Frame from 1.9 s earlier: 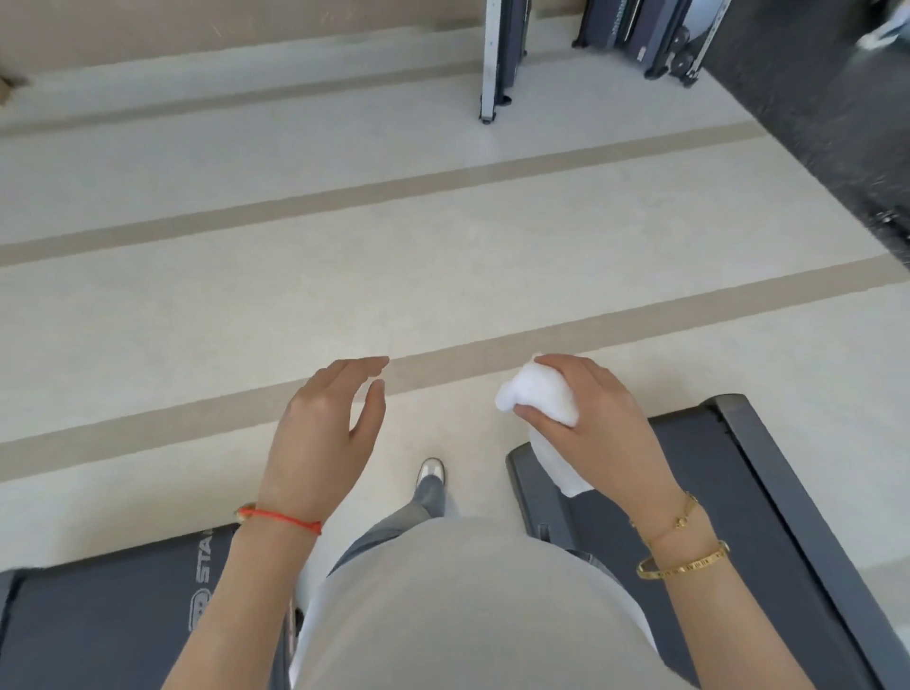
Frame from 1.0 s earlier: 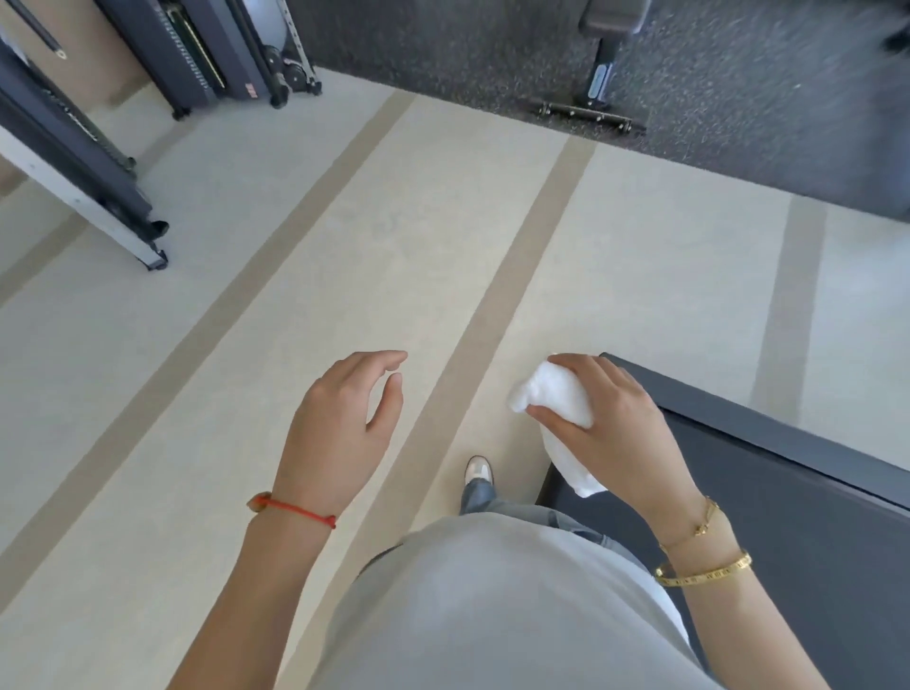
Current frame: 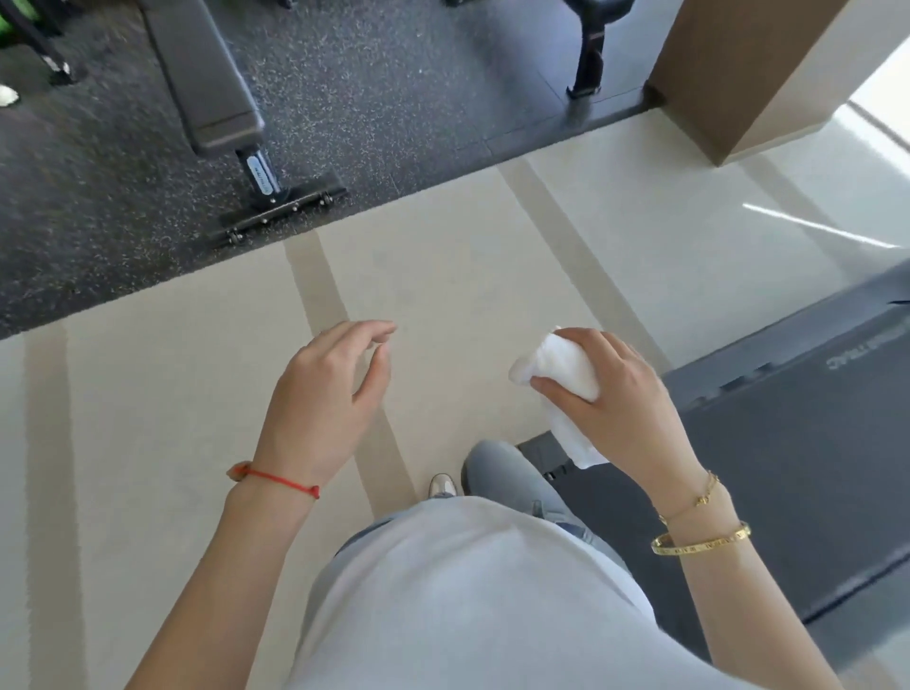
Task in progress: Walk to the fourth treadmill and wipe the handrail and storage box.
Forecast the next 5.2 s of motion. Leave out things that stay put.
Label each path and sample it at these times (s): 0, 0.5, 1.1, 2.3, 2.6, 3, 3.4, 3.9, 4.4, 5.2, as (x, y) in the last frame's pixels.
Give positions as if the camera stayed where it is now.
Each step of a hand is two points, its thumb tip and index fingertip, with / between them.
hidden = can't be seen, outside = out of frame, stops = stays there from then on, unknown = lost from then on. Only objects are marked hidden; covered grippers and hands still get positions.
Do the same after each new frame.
white cleaning cloth: (563, 378) (619, 213) (782, 59) outside outside outside outside outside outside outside
left hand: (377, 350)/(388, 333) (500, 149)/(510, 146) outside outside outside outside outside outside outside outside
right hand: (537, 380)/(556, 341) (597, 205)/(623, 192) (762, 49)/(792, 42) outside outside outside outside outside outside outside

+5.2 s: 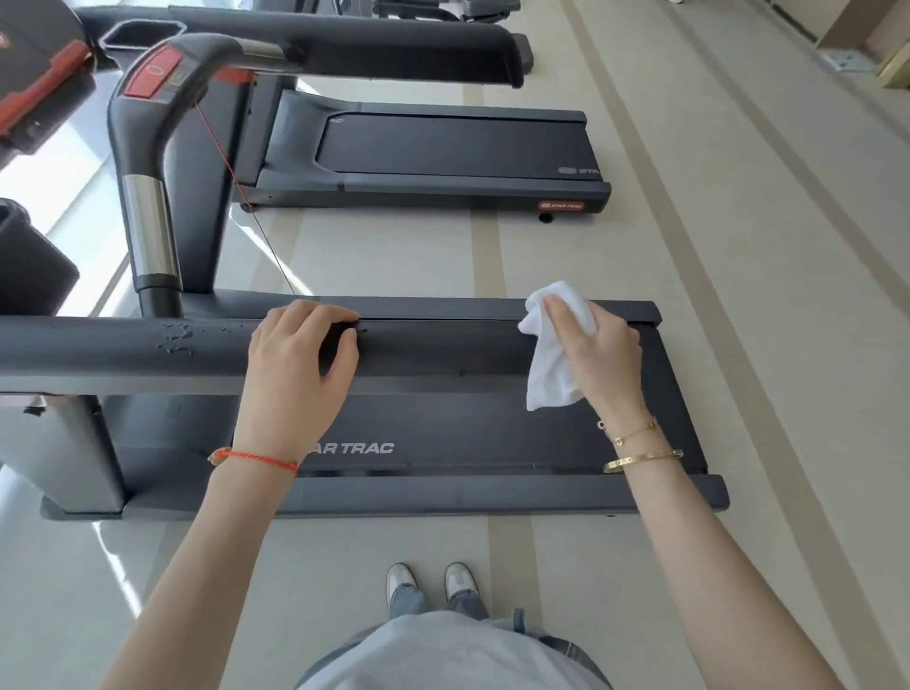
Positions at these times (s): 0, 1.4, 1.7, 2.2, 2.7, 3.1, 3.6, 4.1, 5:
white cleaning cloth: (553, 346) (179, 334) (231, 331) (197, 333) (181, 326) (179, 331) (159, 325) (144, 331) (204, 333)
left hand: (344, 334)/(351, 323) (85, 313)/(119, 313) (74, 311)/(109, 311) (69, 312)/(110, 311) (70, 312)/(107, 311) (68, 310)/(105, 311) (70, 312)/(104, 313) (72, 313)/(107, 314) (77, 312)/(115, 318)
right hand: (552, 294)/(552, 327) (168, 306)/(229, 315) (228, 301)/(270, 318) (179, 306)/(230, 308) (166, 295)/(217, 320) (159, 304)/(215, 326) (149, 296)/(202, 322) (139, 298)/(195, 316) (201, 303)/(247, 310)

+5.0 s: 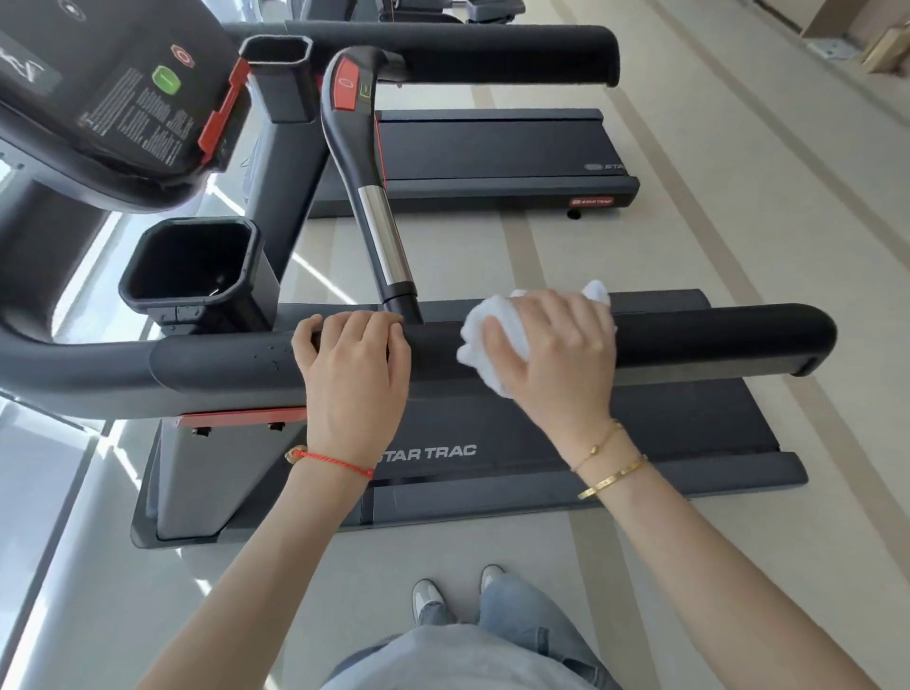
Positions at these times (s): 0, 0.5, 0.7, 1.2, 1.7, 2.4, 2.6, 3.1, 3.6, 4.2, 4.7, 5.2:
white cleaning cloth: (491, 339) (591, 345) (675, 338) (781, 337) (818, 338) (812, 338) (783, 327) (830, 341) (778, 337) (619, 340) (424, 350) (312, 354)
left hand: (386, 326)/(395, 330) (528, 324)/(526, 327) (599, 322)/(592, 325) (697, 307)/(677, 326) (717, 305)/(699, 320) (717, 304)/(695, 319) (717, 303)/(696, 321) (720, 305)/(693, 323) (721, 309)/(700, 298) (557, 321)/(559, 311) (290, 317)/(309, 303) (177, 334)/(204, 330)
right hand: (503, 309)/(523, 315) (594, 318)/(607, 308) (681, 316)/(688, 308) (789, 318)/(774, 310) (825, 307)/(798, 307) (823, 320)/(795, 308) (791, 296)/(784, 318) (839, 298)/(804, 313) (782, 324)/(763, 305) (617, 328)/(609, 302) (409, 337)/(427, 311) (292, 362)/(311, 321)

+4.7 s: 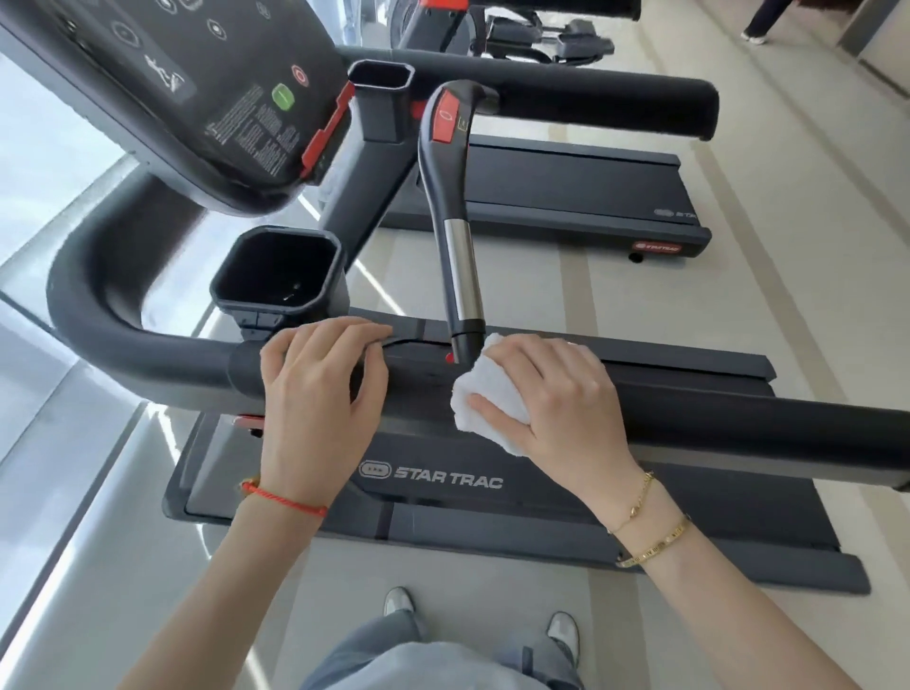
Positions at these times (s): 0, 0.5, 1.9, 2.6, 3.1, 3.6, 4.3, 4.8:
white cleaning cloth: (489, 397) (378, 382) (312, 364) (336, 302) (334, 270) (341, 273) (298, 268) (336, 277)
left hand: (366, 345)/(385, 332) (256, 342)/(280, 340) (230, 328)/(254, 325) (232, 252)/(230, 213) (234, 252)/(235, 222) stops
right hand: (478, 383)/(497, 356) (358, 388)/(381, 348) (294, 342)/(346, 357) (307, 275)/(357, 234) (308, 248)/(326, 217) (310, 248)/(329, 223) (267, 243)/(268, 210) (310, 241)/(339, 240)

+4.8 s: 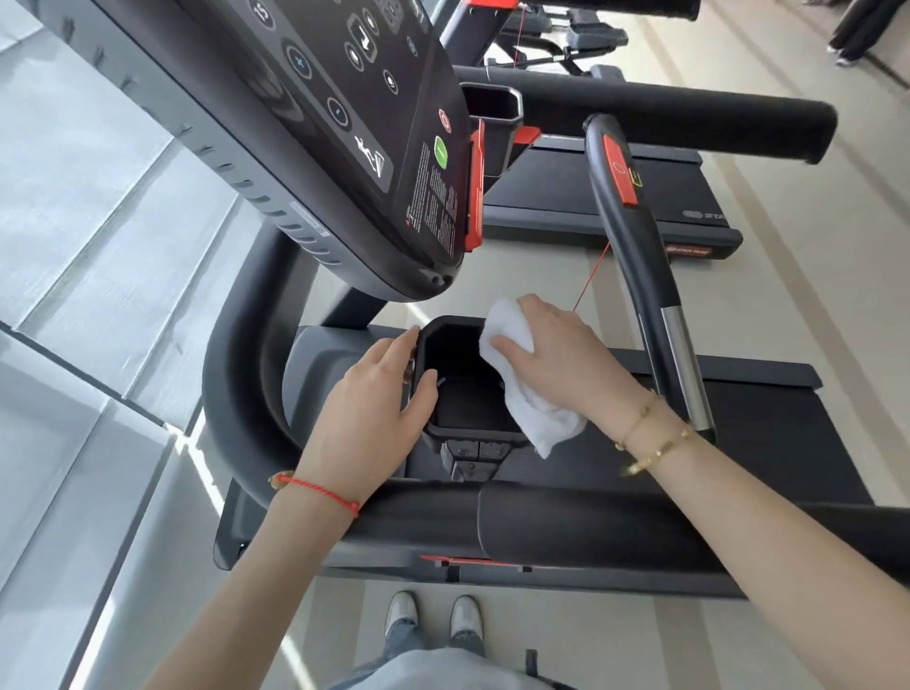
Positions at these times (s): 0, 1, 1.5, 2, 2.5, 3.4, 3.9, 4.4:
white cleaning cloth: (523, 376) (537, 434) (513, 425) (528, 423) (554, 393) (493, 369) stops
left hand: (431, 369)/(419, 319) (434, 357)/(429, 312) (425, 347)/(427, 309) stops
right hand: (494, 337)/(518, 329) (496, 477)/(480, 399) (473, 461)/(477, 427) (491, 444)/(496, 377) (551, 370)/(577, 318) (462, 342)/(451, 315) (448, 335)/(459, 320) (461, 340)/(466, 318)

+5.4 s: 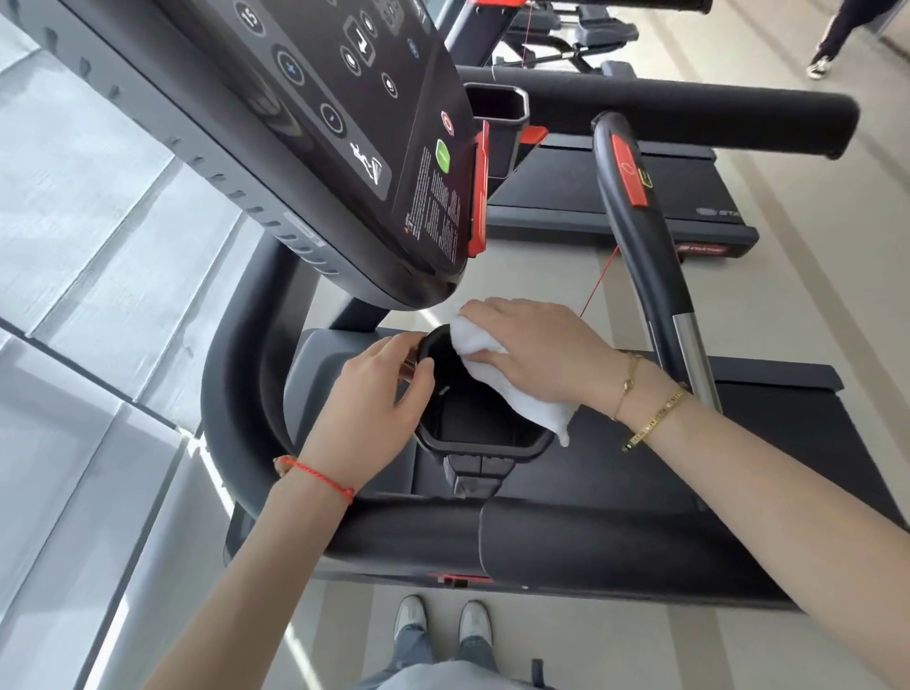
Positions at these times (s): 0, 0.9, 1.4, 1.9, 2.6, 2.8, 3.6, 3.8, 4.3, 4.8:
white cleaning cloth: (499, 376) (527, 404) (528, 407) (531, 385) (515, 380) (517, 376) (539, 387) (506, 379) (513, 375) (529, 420)
right hand: (471, 345)/(463, 316) (505, 352)/(532, 335) (512, 352)/(541, 356) (494, 343)/(514, 332) (479, 352)/(488, 340) (476, 346)/(502, 340) (497, 347)/(509, 342) (462, 345)/(484, 339) (469, 345)/(479, 338) (507, 385)/(539, 363)

